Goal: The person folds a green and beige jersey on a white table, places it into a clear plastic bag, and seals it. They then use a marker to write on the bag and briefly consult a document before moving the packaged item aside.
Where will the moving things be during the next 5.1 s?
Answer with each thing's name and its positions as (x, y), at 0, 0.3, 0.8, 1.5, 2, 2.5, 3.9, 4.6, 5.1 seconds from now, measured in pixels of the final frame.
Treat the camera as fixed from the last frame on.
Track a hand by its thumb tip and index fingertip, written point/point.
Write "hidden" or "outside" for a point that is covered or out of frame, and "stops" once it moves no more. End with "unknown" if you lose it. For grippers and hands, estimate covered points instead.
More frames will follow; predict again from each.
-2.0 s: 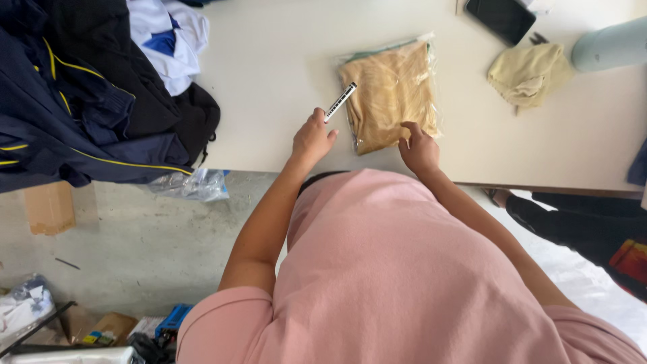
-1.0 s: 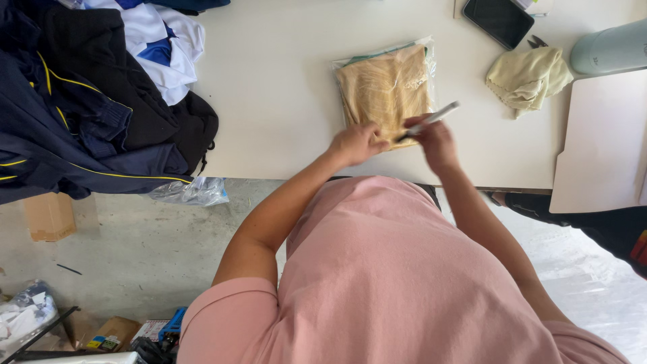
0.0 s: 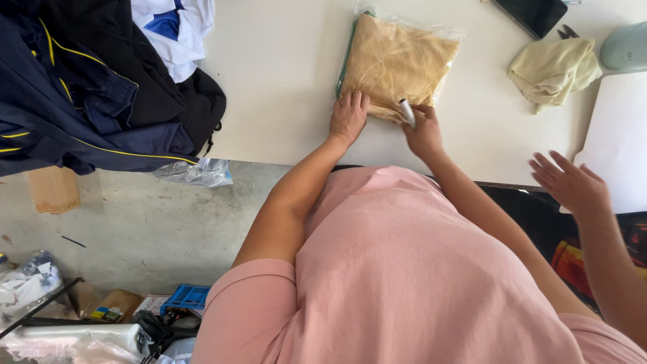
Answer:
beige and green jersey in clear plastic bag: (397, 66) (395, 68) (396, 84) (393, 83) (395, 82) (397, 88) (392, 76) (389, 85) (389, 81)
white marker with black cap: (408, 113) (407, 117) (410, 111) (403, 95) (405, 98) (408, 95) (425, 117) stops
left hand: (362, 107)/(363, 98) (365, 115)/(365, 113) (379, 101)/(388, 94) (382, 109)/(385, 102) (386, 123)/(389, 118) (358, 157)/(360, 153) (338, 126)/(337, 115) (346, 115)/(336, 112) (348, 125)/(340, 125)
right hand: (405, 124)/(409, 108) (407, 131)/(411, 106) (415, 122)/(410, 92) (416, 109)/(401, 79) (418, 104)/(401, 76) (418, 100)/(400, 76) (389, 143)/(395, 127) (373, 157)/(368, 139) (366, 165)/(360, 144)

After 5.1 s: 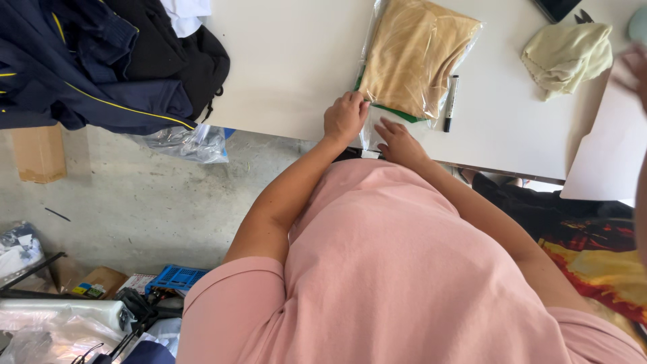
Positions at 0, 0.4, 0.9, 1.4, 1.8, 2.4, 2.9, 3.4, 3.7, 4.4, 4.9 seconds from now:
beige and green jersey in clear plastic bag: (418, 61) (417, 59) (416, 57) (420, 50) (426, 37) (424, 41) (413, 27) (411, 35) (409, 38) (404, 41) (404, 42)
left hand: (369, 103)/(360, 103) (377, 106)/(371, 105) (372, 102)/(366, 97) (386, 113)/(389, 97) (394, 88)/(400, 61) (395, 115)/(410, 85) (400, 104)/(403, 90) (378, 12)/outside (369, 24)/outside (362, 20)/outside (363, 20)/outside
right hand: (381, 148)/(377, 126) (381, 135)/(382, 108) (393, 121)/(395, 98) (409, 113)/(412, 82) (405, 109)/(418, 73) (403, 102)/(413, 80) (386, 101)/(395, 79) (389, 86)/(394, 70) (392, 72)/(402, 52) (394, 80)/(401, 54) (394, 77)/(404, 60)

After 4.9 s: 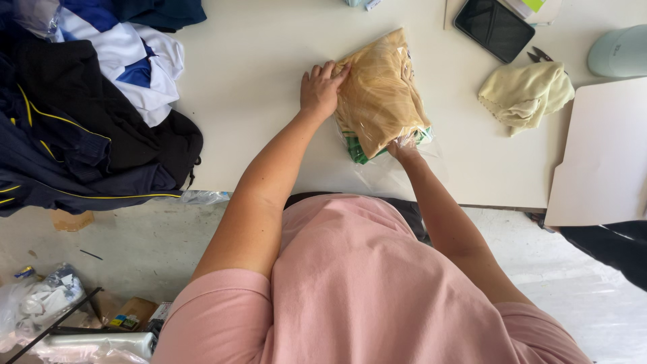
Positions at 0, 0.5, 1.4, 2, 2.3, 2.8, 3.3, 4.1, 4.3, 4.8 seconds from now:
left hand: (336, 88)/(349, 65) (331, 88)/(347, 64) (327, 87)/(346, 62) (386, 153)/(406, 110) (393, 157)/(410, 115) (385, 140)/(403, 116) (383, 135)/(402, 112) (388, 131)/(403, 110) (388, 128)/(405, 107) (377, 114)/(398, 94)
right hand: (377, 126)/(385, 108) (378, 122)/(387, 102) (381, 132)/(389, 114) (375, 131)/(387, 111) (382, 129)/(390, 106) (393, 154)/(393, 149) (392, 146)/(399, 147) (394, 149)/(396, 137) (396, 145)/(397, 136) (394, 146)/(387, 128)

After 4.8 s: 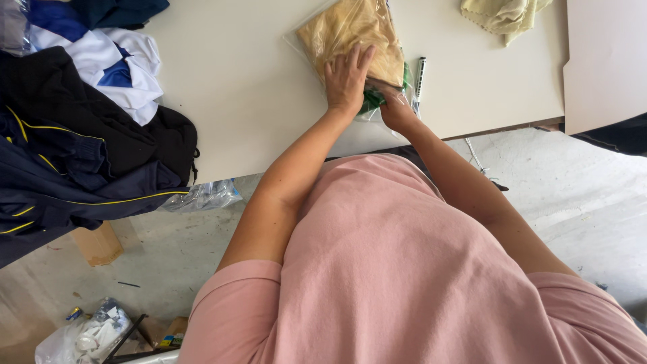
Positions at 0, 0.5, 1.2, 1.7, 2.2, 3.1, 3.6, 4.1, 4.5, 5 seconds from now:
beige and green jersey in clear plastic bag: (356, 45) (355, 54) (352, 61) (363, 63) (356, 64) stops
left hand: (358, 72)/(372, 44) (357, 80)/(369, 53) (350, 79)/(366, 45) (384, 101)/(379, 99) (370, 87)/(368, 74) (370, 81)/(367, 71) (380, 85)/(384, 78) (380, 82)/(378, 75) (374, 82)/(372, 79) (379, 81)/(378, 69)
right hand: (385, 102)/(373, 86) (370, 95)/(372, 88) (378, 101)/(382, 93) (387, 99)/(391, 90) (377, 101)/(383, 97) (393, 92)/(387, 92) (393, 93)/(386, 99) (385, 93)/(384, 91) (400, 88)/(392, 89) (395, 87)/(391, 84)

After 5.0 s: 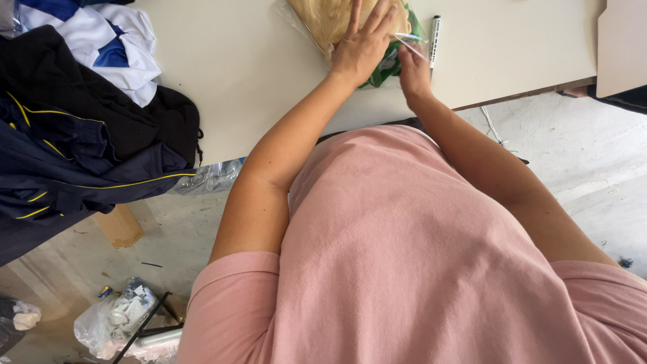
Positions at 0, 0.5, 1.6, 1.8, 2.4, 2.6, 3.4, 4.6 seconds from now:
beige and green jersey in clear plastic bag: (351, 24) (358, 25) outside outside outside outside outside (349, 3)
left hand: (382, 41)/(381, 28) (377, 59)/(382, 39) (381, 56)/(366, 29) (375, 53)/(364, 31) (387, 70)/(384, 54) (388, 70)/(387, 59) (338, 54)/(344, 56) (337, 49)/(356, 55)
right hand: (401, 48)/(398, 44) (383, 67)/(385, 64) (398, 38)/(401, 26) (395, 41)/(395, 37) (389, 26)/(387, 25) (389, 19)/(377, 23) (379, 16)/(369, 9) (386, 20)/(374, 13)

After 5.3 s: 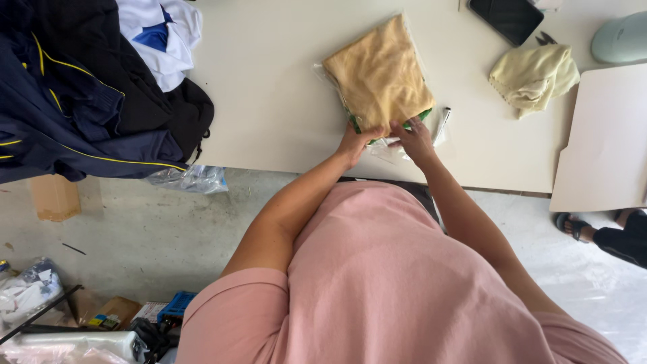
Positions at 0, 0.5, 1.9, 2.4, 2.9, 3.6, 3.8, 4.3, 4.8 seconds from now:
left hand: (381, 125)/(372, 111) (369, 117)/(361, 118) (345, 110)/(342, 116) (338, 107)/(327, 108) (335, 97)/(329, 95) (324, 145)/(312, 130) (317, 142)/(309, 133) (321, 128)/(323, 127) (325, 128)/(324, 125)
right hand: (392, 120)/(396, 114) (400, 108)/(392, 104) (367, 151)/(360, 132) (351, 163)/(357, 135) (364, 176)/(347, 167) (408, 155)/(411, 151) (414, 157)/(414, 153) (409, 147)/(405, 143) (415, 138)/(416, 136)

